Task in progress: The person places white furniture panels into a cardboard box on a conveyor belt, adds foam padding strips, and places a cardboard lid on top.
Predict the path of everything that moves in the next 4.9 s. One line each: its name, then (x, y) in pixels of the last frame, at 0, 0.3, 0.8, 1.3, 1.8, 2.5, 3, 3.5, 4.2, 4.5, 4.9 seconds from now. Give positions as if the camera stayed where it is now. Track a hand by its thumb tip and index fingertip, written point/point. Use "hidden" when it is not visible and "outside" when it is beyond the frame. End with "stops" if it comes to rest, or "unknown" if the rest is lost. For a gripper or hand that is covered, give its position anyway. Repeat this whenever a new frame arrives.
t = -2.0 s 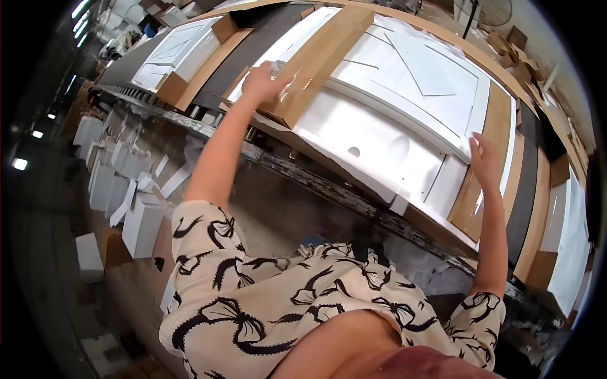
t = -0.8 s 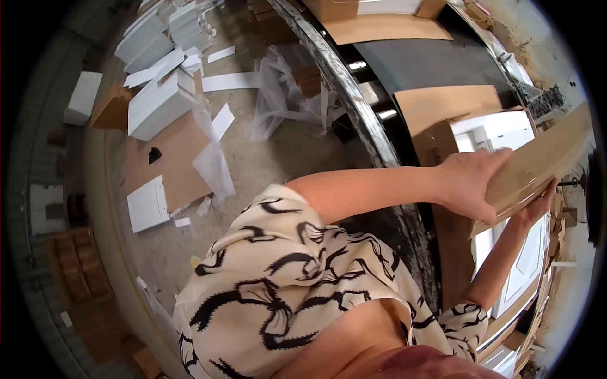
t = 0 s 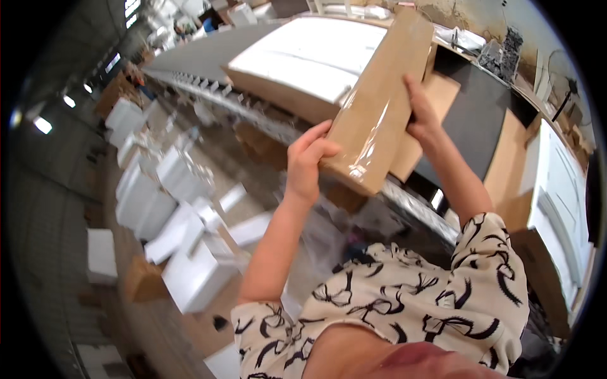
long taped brown cardboard box: (381, 99) (367, 78) (378, 73) (362, 76) (372, 79) (381, 78) stops
long white foam strip: (249, 230) (249, 230) (249, 230) (249, 230) (249, 230) (249, 230) (249, 230) (249, 230) (249, 230) (249, 230) (260, 241)
left hand: (336, 152)/(340, 131) (323, 93)/(333, 87) (345, 78)/(351, 82) (337, 78)/(342, 78) (252, 130)/(253, 128) (257, 150)/(258, 148) (257, 248)/(258, 251) (211, 248)/(213, 251) (218, 237)/(220, 242) (236, 231)/(237, 233) (245, 247)/(244, 247)
right hand: (406, 79)/(390, 82) (387, 68)/(375, 72) (399, 72)/(396, 80) (363, 85)/(366, 77) (337, 98)/(343, 90) (342, 101)/(342, 88) (299, 78)/(298, 73) (238, 173)/(236, 170) (223, 157)/(225, 158) (242, 201)/(244, 200) (264, 232)/(263, 226)

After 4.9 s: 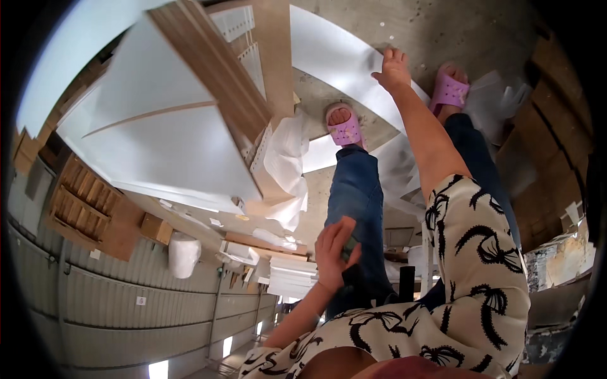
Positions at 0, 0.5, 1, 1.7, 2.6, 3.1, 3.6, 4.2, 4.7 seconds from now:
long white foam strip: (346, 64) (372, 113) hidden hidden hidden hidden hidden hidden hidden
left hand: (357, 245)/(350, 226) (354, 236)/(350, 219) (459, 309)/(448, 257) (495, 248)/(485, 200) unknown
right hand: (376, 71)/(385, 54) (409, 159)/(417, 151) unknown

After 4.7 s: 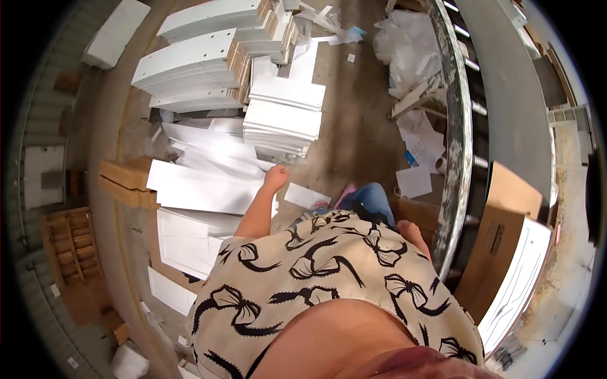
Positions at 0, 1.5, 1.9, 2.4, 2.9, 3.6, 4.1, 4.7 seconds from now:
short white panel with corner holes: hidden outside outside outside outside (223, 35) (249, 11) (256, 9)
short white panel with corner holes: hidden outside outside outside outside (225, 20) outside (217, 3)
long white panel with drilled holes: (213, 16) (226, 6) outside stops
left hand: (289, 173)/(284, 170) (244, 73)/(251, 79) (262, 0)/(257, 8) outside outside (248, 48)/(249, 55) (259, 20)/(261, 24) (273, 13)/(272, 24)
right hand: (397, 227)/(397, 226) (276, 6)/(265, 4) outside outside outside (244, 8)/(256, 10) outside/(284, 2) outside/(279, 10)

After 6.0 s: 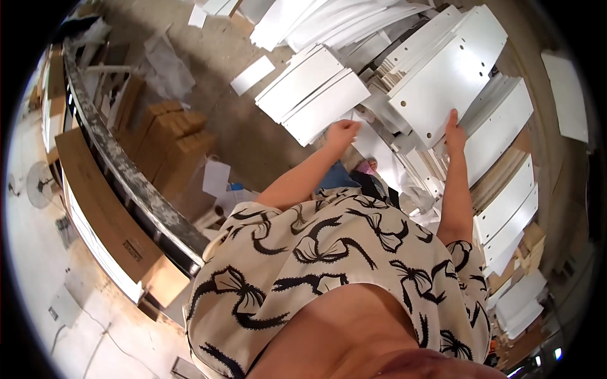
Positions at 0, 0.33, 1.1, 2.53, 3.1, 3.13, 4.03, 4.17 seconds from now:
short white panel with corner holes: (438, 92) (442, 95) (442, 95) (463, 65) (453, 72) (454, 74) (431, 104) (414, 111)
short white panel with corner holes: (469, 47) (470, 49) (470, 54) (469, 60) (456, 71) (457, 71) (450, 92) (441, 102)
long white panel with drilled holes: (465, 57) (467, 54) (467, 54) (483, 52) (464, 54) (464, 53) (465, 88) (455, 94)
bunch of narrow white grooved panels: (318, 97) (318, 97) (322, 103) (433, 105) (435, 109) (434, 108) (378, 124) (352, 132)
left hand: (357, 126)/(353, 124) (289, 128)/(278, 124) (291, 120)/(270, 114) (410, 141)/(399, 138) (402, 139)/(402, 142) (402, 140)/(402, 142) (327, 135)/(321, 130) (296, 140)/(292, 131)
right hand: (453, 110)/(451, 126) (379, 118)/(379, 118) (343, 121)/(345, 127) (480, 87)/(478, 95) (483, 25)/(493, 27) (482, 24)/(492, 27) (503, 66)/(501, 68) (502, 74)/(501, 80)

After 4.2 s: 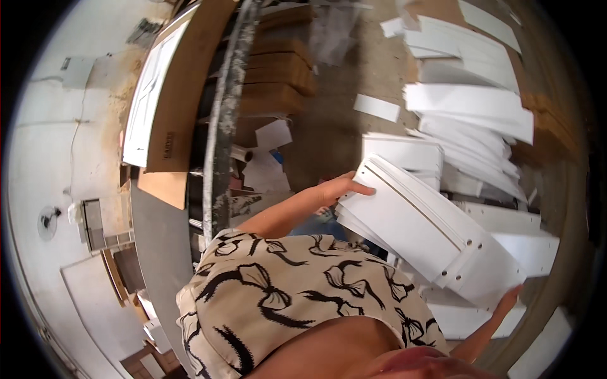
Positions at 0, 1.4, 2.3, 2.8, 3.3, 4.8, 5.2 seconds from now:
short white panel with corner holes: (446, 248) (371, 27) outside outside outside outside outside
short white panel with corner holes: (465, 261) (403, 39) outside outside outside outside outside
long white panel with drilled holes: (479, 265) (414, 31) outside outside outside outside outside
bunch of narrow white grooved panels: (400, 220) (315, 37) outside outside outside outside outside
left hand: (374, 190)/(373, 180) (263, 15)/(267, 27) outside outside outside outside outside
right hand: (519, 284)/(514, 287) (467, 36)/(469, 54) outside outside outside outside outside

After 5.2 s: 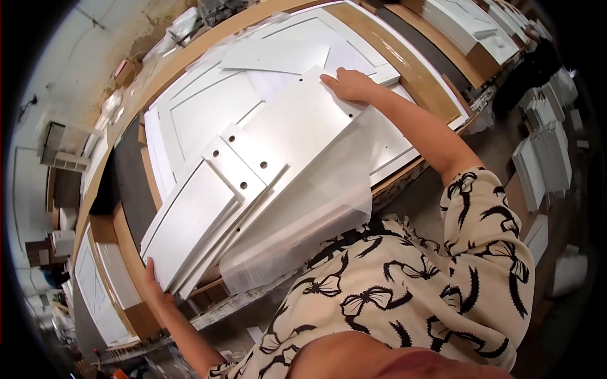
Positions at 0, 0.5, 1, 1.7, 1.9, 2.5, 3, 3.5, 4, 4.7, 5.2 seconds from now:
short white panel with corner holes: (228, 173) (293, 149) (283, 164) (274, 187) (277, 186) (265, 196) (260, 204) (242, 214) stops
short white panel with corner holes: (254, 154) (319, 131) (314, 139) (308, 144) (311, 140) (303, 143) (303, 162) (282, 188) stops
long white panel with drilled holes: (285, 133) (360, 131) (350, 129) (349, 138) (354, 137) (346, 140) (340, 147) (321, 174) stops
bunch of narrow white grooved panels: (187, 223) (214, 210) (218, 207) (211, 208) (213, 203) (205, 201) (205, 201) (205, 201) (205, 201) (205, 201) (202, 218)
left hand: (149, 259)/(158, 251) (162, 232)/(176, 228) (184, 226)/(198, 224) (183, 228)/(193, 231) (181, 223)/(190, 231) (210, 276)/(189, 268) (192, 267)/(190, 262) (347, 138)/(352, 131) (378, 139)/(379, 132) (183, 235)/(167, 228) (171, 249)/(170, 255)
right hand: (325, 79)/(342, 79) (410, 76)/(417, 83) (394, 87)/(399, 90) (390, 103)/(402, 113) (399, 101)/(402, 105) (403, 108)/(402, 114) (402, 119)/(402, 110) (385, 118)/(383, 119) (398, 136)/(384, 131) (344, 149)/(329, 134) (232, 181)/(246, 170)

